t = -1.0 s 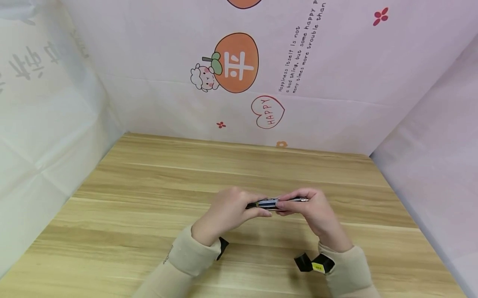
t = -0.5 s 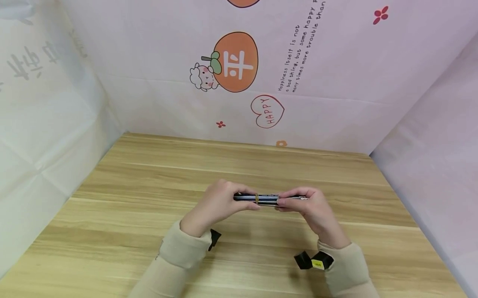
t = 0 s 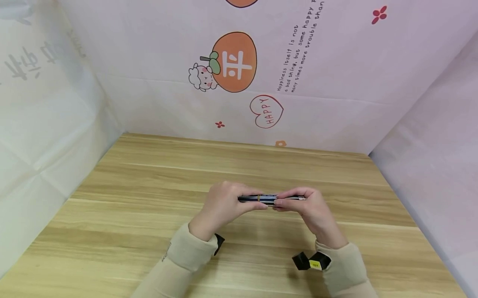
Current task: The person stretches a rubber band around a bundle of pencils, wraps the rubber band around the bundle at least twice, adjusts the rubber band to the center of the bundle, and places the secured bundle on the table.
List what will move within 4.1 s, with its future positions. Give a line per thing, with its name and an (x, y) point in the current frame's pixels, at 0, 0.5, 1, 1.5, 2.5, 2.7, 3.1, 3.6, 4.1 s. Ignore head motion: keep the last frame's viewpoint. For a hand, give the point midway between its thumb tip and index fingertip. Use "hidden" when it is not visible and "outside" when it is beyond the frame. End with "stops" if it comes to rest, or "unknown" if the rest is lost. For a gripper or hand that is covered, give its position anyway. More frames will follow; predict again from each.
bundle of dark pencils: (266, 199) (263, 200) (262, 193) (265, 192) (254, 190) (254, 188) (251, 185) (249, 191) (248, 193)
yellow rubber band: (259, 199) (257, 200) (260, 192) (260, 192) (250, 190) (253, 188) (249, 185) (247, 191) (247, 193)
left hand: (270, 202) (268, 201) (252, 192) (256, 189) (243, 185) (237, 181) (230, 179) (226, 186) (226, 187)
right hand: (282, 201) (280, 202) (285, 194) (285, 187) (285, 188) (287, 187) (284, 183) (280, 189) (281, 191)

